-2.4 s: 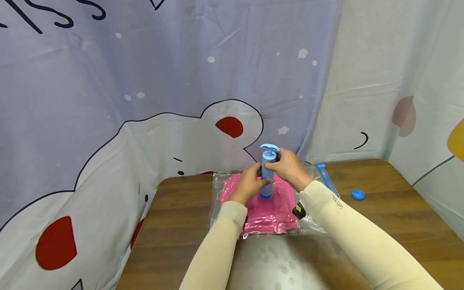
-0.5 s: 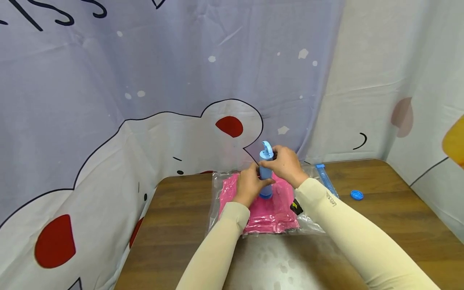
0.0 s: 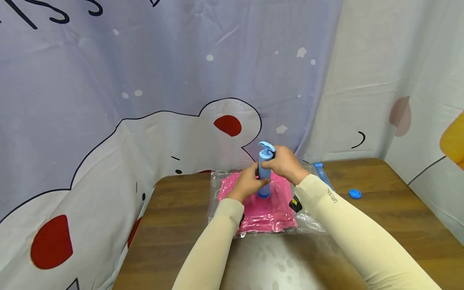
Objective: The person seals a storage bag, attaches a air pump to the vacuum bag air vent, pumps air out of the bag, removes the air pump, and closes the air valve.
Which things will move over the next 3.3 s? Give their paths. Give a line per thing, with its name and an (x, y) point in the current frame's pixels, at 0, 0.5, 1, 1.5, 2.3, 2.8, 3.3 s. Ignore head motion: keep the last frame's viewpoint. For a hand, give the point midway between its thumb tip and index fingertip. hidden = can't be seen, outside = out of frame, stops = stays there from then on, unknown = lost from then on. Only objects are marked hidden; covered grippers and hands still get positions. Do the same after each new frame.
right hand: (264, 163) (261, 154) (262, 155) (259, 156) (260, 161) (262, 157) (261, 163)

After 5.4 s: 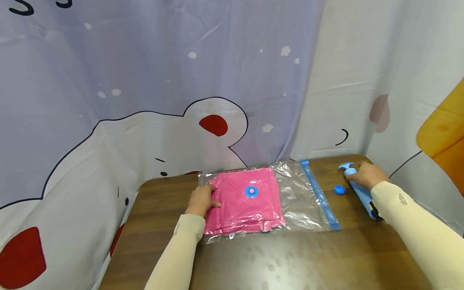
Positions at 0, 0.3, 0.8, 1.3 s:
right hand: (346, 171) (332, 179) (333, 185) unknown

